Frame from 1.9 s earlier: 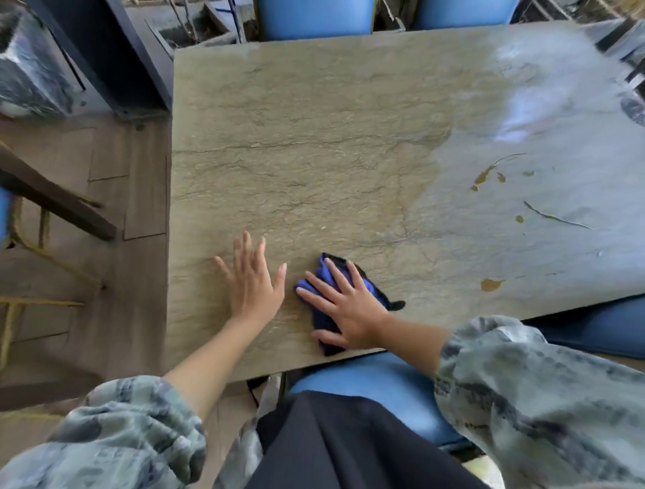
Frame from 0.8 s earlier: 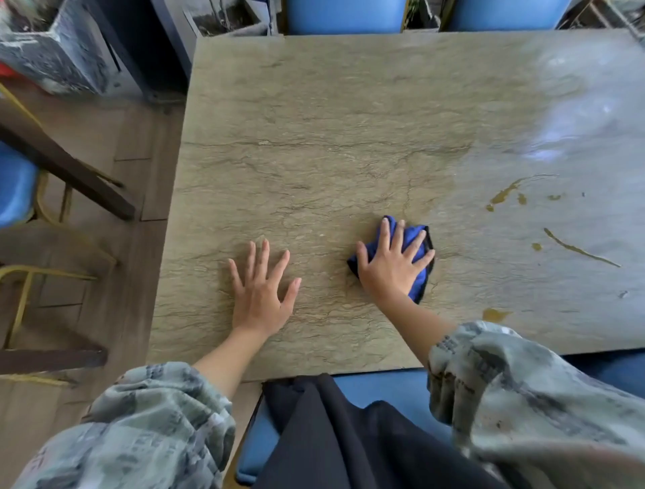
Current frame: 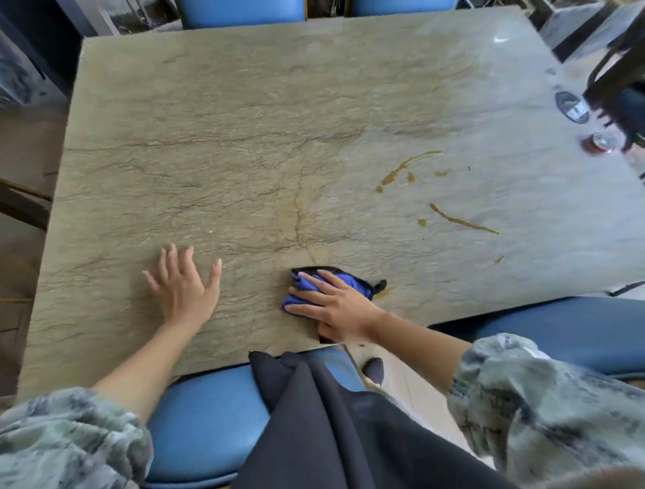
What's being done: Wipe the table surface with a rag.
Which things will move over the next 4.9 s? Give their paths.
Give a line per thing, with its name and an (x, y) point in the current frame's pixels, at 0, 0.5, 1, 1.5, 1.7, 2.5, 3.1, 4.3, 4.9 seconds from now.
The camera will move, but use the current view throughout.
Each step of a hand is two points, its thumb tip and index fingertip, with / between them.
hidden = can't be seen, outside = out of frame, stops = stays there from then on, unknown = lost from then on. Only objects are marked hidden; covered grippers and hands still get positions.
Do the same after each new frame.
blue rag with black trim: (331, 296) (368, 266) (335, 216) (357, 222) (364, 189) (440, 146) (461, 175) (493, 250) (389, 281)
left hand: (218, 261)/(189, 250) (292, 248)/(285, 231) (284, 251)/(280, 228) (294, 224)/(280, 204) (313, 195)/(292, 187) (349, 180)/(324, 164) (350, 182)/(324, 167) (344, 246)/(331, 228) (317, 251)/(311, 233)
right hand: (321, 319)/(292, 301) (332, 275)/(340, 239) (306, 221)/(304, 195) (339, 238)/(321, 226) (350, 200)/(333, 191) (417, 133)/(430, 118) (448, 188)/(431, 169) (467, 237)/(486, 219) (380, 307)/(359, 278)

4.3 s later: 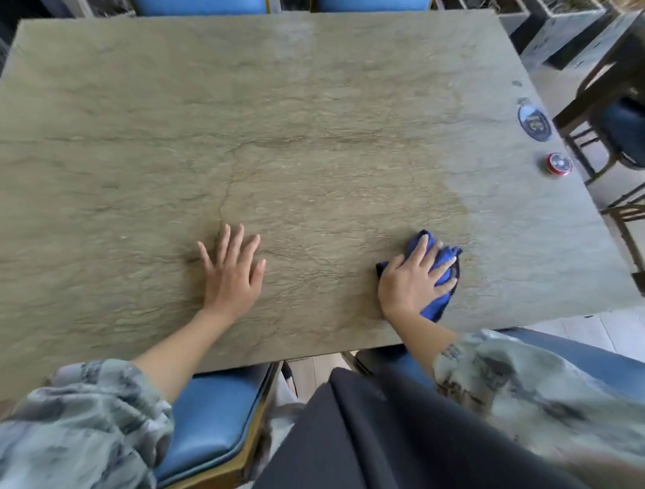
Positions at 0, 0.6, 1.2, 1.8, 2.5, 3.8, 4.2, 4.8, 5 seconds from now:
blue rag with black trim: (425, 274) (306, 303) (427, 288) (531, 241) (479, 152) outside outside outside outside
left hand: (262, 262)/(255, 241) (232, 266)/(232, 246) (342, 253)/(334, 229) (418, 219)/(404, 198) (417, 212)/(405, 193) (417, 219)/(408, 203) (567, 229)/(586, 200) outside outside
right hand: (400, 259)/(423, 241) (292, 331)/(273, 299) (408, 316)/(385, 290) (481, 248)/(482, 222) (440, 155)/(444, 135) (604, 288)/(614, 256) outside outside outside

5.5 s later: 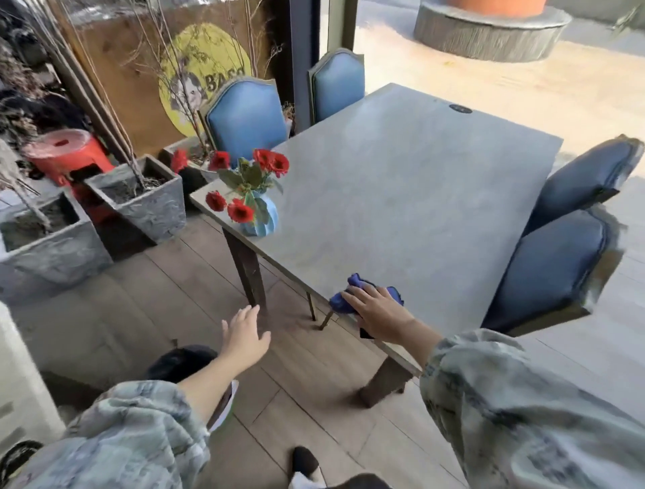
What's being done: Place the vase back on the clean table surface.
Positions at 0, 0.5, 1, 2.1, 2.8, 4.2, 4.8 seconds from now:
blue rag with black trim: (365, 300) (365, 286) (356, 289) (356, 289) (356, 289) (356, 289) hidden
light blue vase with red flowers: (258, 213) (258, 213) (258, 213) (256, 212) (207, 249) hidden hidden
left hand: (267, 326)/(256, 302) (282, 312)/(269, 292) (241, 282)/(221, 263) (227, 264)/(194, 250) (139, 341)/(81, 316) unknown
right hand: (357, 317)/(347, 299) (344, 306)/(343, 279) (297, 246)/(293, 248) (251, 227)/(262, 201) (197, 289)/(225, 244) unknown

